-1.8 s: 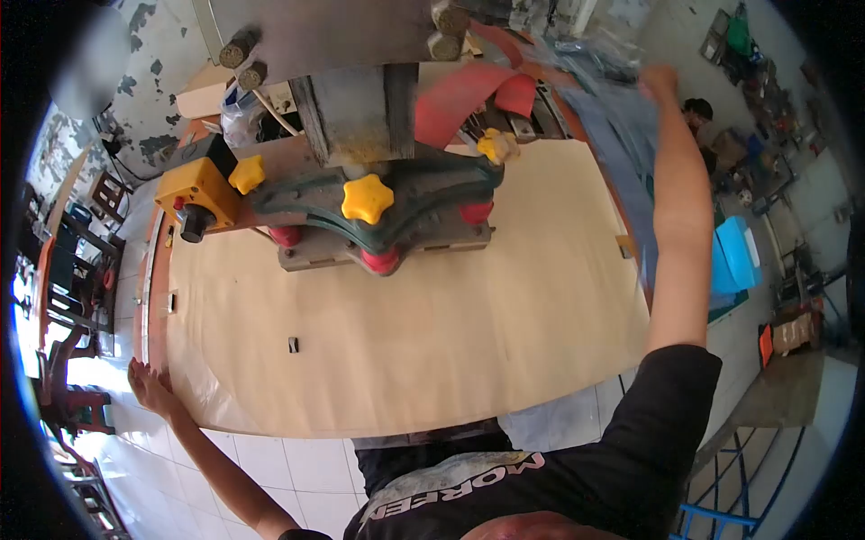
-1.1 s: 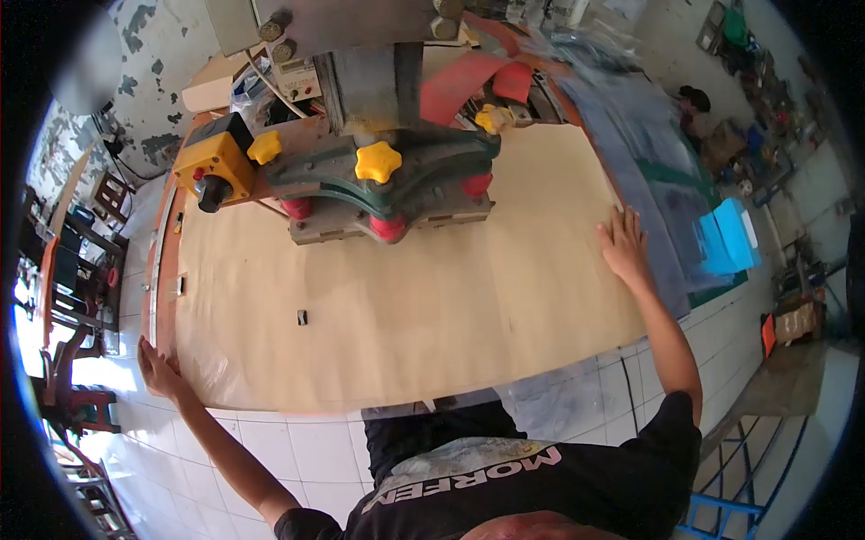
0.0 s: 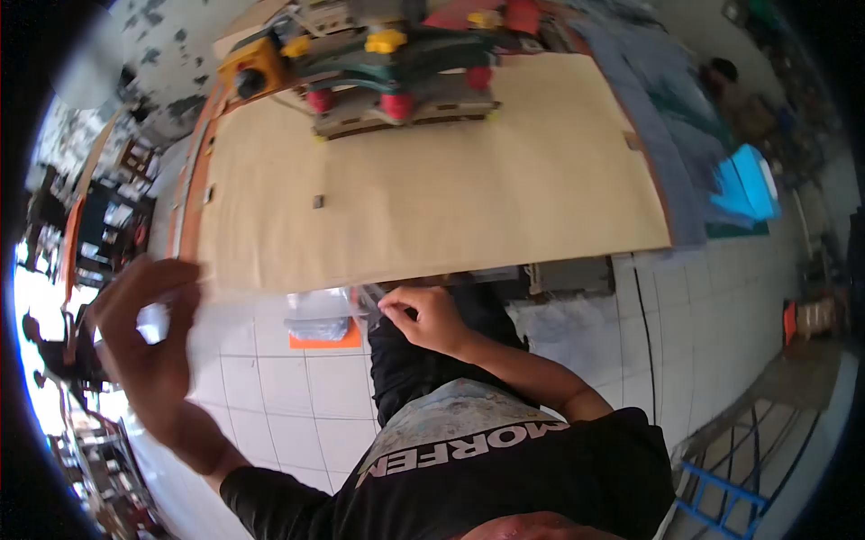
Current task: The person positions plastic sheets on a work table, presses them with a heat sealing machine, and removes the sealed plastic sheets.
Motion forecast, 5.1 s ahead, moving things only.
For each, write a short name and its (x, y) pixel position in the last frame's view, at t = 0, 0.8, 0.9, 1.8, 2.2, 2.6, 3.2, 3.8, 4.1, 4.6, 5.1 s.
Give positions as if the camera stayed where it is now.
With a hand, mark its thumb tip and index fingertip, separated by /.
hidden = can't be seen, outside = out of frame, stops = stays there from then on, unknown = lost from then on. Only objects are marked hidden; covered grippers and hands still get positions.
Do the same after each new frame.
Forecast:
large clear plastic sheet: (338, 294) (399, 289) (404, 285) (336, 280) (286, 280) (340, 271) (420, 229) (425, 235) (414, 226) (420, 226) (423, 234)
left hand: (180, 290)/(176, 267) (131, 293)/(129, 281) (136, 280)/(134, 267) (116, 191)/(131, 163) unknown
right hand: (388, 308)/(387, 302) (666, 261)/(660, 263) (689, 241)/(687, 241) (366, 353)/(363, 339) (443, 336)/(442, 331) (609, 285)/(606, 291) (627, 140)/(627, 148) (630, 150)/(632, 144) (635, 149)/(638, 147) stops

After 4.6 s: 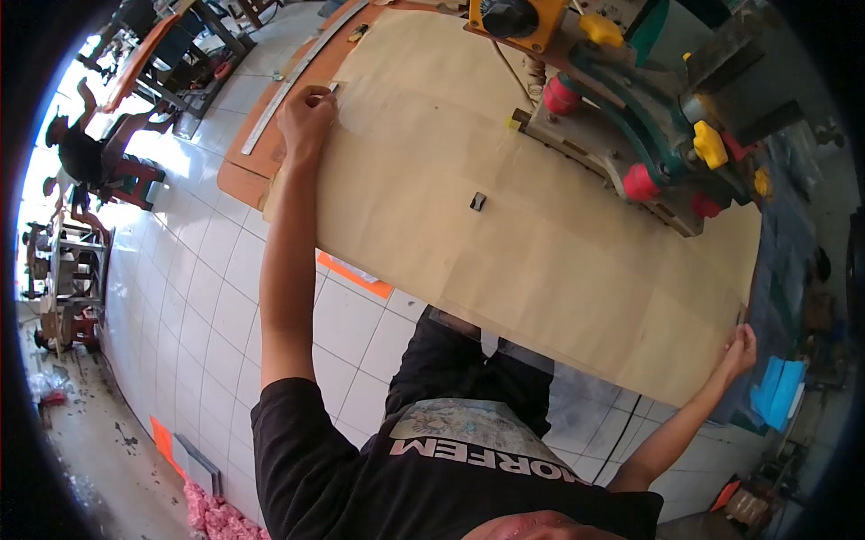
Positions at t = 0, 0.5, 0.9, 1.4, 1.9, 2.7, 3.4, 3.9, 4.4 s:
large clear plastic sheet: (530, 252) (538, 263) (552, 270) (582, 276) (577, 276) (534, 257) (549, 268) (557, 268) (560, 266)
left hand: (329, 99)/(325, 92) (333, 96)/(330, 89) (336, 92)/(334, 90) (326, 93)/(325, 87) (322, 94)/(323, 88) (328, 97)/(325, 92) (335, 95)/(333, 90) (341, 93)/(337, 89) (343, 84)/(324, 70)

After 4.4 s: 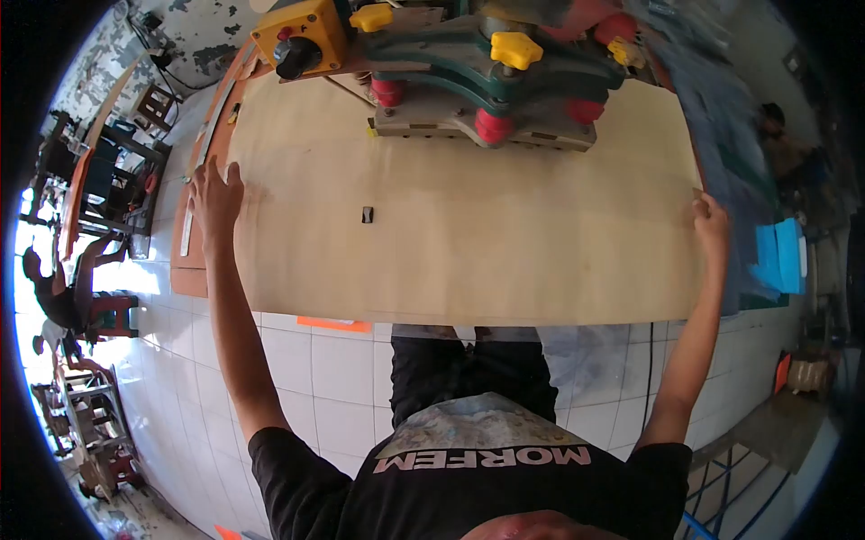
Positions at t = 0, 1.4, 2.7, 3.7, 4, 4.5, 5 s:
large clear plastic sheet: (466, 236) (461, 237) (466, 236) (464, 237) (453, 242) (434, 237) (486, 236)
left hand: (229, 166)/(211, 160) (232, 161)/(232, 163) (231, 164)/(230, 162) (232, 164)/(231, 163) (231, 162)/(230, 161) (216, 174)/(217, 169) (224, 169)/(221, 167)

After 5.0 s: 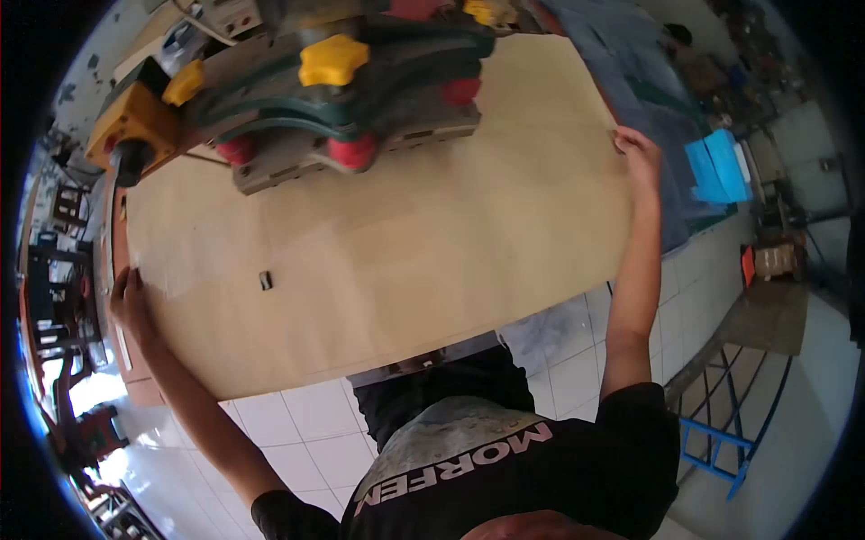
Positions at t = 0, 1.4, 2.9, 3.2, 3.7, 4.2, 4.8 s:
large clear plastic sheet: (395, 256) (381, 262) (373, 261) (367, 260) (399, 249) (401, 250) (389, 248)
left hand: (131, 270)/(129, 267) (130, 266)/(130, 264) (124, 274)/(120, 267) (119, 281)/(111, 273) (127, 269)/(123, 263) (89, 289)/(86, 278) (148, 327)/(148, 317)
right hand: (619, 137)/(619, 129) (618, 128)/(620, 132) (616, 129)/(618, 130) (626, 127)/(626, 125) (632, 145)/(630, 129) (658, 164)/(650, 156) (632, 196)/(627, 190)

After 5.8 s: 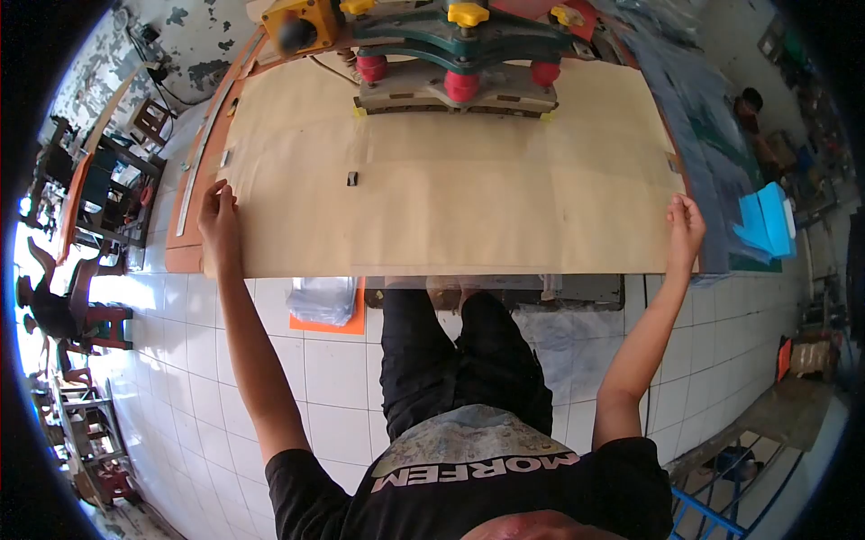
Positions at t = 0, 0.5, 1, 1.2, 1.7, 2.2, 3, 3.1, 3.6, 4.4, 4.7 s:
large clear plastic sheet: (453, 197) (453, 197) (453, 197) (453, 197) (453, 197) (453, 197) (451, 197) (450, 198) (427, 202) (446, 205) (443, 201)
right hand: (676, 196)/(673, 195) (677, 197)/(674, 196) (679, 197)/(675, 196) (679, 197)/(675, 196) (679, 197)/(676, 196) (681, 197)/(679, 194) (661, 170)/(674, 167) (665, 163)/(670, 164) (676, 344)/(683, 347) (591, 143)/(596, 123) (570, 121)/(577, 123)

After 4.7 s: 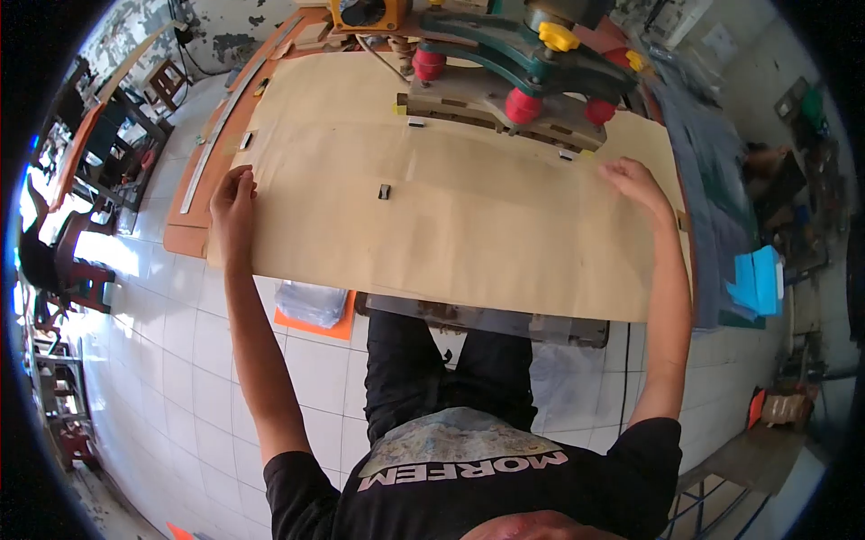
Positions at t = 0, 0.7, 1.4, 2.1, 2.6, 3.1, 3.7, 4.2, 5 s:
large clear plastic sheet: (466, 227) (469, 238) (515, 227) (510, 230) (497, 236) (498, 239) (477, 250) (476, 250) (466, 245)
left hand: (248, 172)/(252, 170) (366, 153)/(363, 122) (322, 104)/(306, 151) (334, 118)/(312, 171) (361, 130)/(330, 172) (358, 132)/(332, 180) (385, 211)/(387, 180) (372, 256)/(379, 216) (367, 222)/(396, 196)
right hand: (601, 169)/(606, 171) (664, 249)/(667, 242) (749, 208)/(729, 231) (744, 214)/(722, 227) (729, 204)/(713, 223) (732, 205)/(718, 228) (619, 240)/(627, 214) (638, 292)/(630, 249) (502, 246)/(510, 209)

